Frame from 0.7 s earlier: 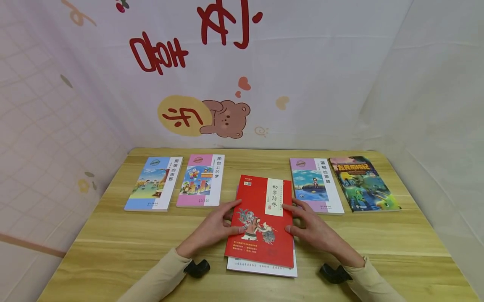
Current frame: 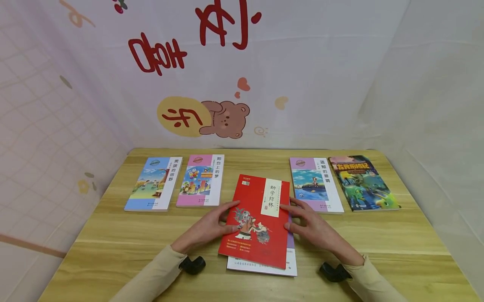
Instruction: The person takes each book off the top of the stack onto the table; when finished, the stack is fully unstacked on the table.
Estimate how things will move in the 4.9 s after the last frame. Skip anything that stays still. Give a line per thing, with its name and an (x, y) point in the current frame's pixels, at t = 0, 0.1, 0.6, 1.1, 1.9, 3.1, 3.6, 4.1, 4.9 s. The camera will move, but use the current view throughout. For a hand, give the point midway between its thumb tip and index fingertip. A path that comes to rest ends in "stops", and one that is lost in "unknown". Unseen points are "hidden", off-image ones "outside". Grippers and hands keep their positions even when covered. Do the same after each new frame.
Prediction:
red book with white title strip: (256, 219) (255, 219) (250, 222) (248, 222) (226, 222) (170, 239) (161, 248) (158, 256) (161, 260)
left hand: (239, 216) (238, 217) (231, 218) (231, 213) (213, 210) (151, 226) (142, 236) (140, 247) (145, 254)

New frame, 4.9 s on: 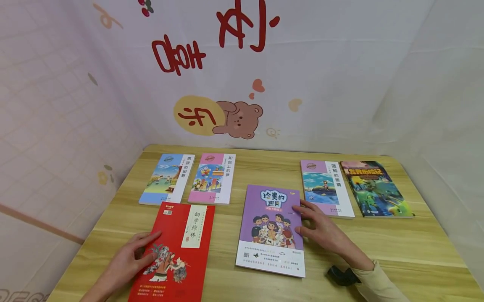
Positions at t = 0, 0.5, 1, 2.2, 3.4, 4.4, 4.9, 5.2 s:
purple book with cartoon children: (271, 229) (271, 229) (271, 229) (274, 227) (295, 225) (338, 243) (351, 252) (352, 256)
left hand: (158, 246) (172, 230) (226, 221) (259, 221) (273, 221) (260, 215) (257, 211) (256, 211)
right hand: (295, 220) (295, 220) (294, 220) (294, 219) (321, 211) (365, 224) (376, 232) (375, 236)

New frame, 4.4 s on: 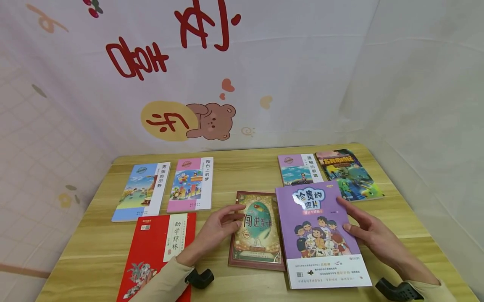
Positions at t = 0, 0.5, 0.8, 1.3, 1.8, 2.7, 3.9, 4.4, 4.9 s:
purple book with cartoon children: (320, 233) (332, 240) (334, 244) (332, 248) (332, 251) (331, 255) (323, 256) stops
brown book with green and gold cover: (256, 229) (256, 229) (256, 229) (256, 229) (256, 229) (256, 229) (256, 229) (261, 232) (267, 231)
left hand: (243, 217) (240, 214) (239, 213) (239, 212) (238, 214) (237, 215) (230, 218) (232, 218) (237, 215)
right hand: (342, 212) (353, 218) (353, 222) (350, 228) (350, 231) (350, 235) (290, 221) (282, 222) (283, 221)

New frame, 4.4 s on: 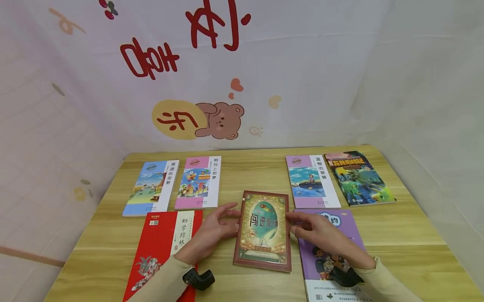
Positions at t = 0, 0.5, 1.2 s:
left hand: (238, 217) (242, 214) (247, 210)

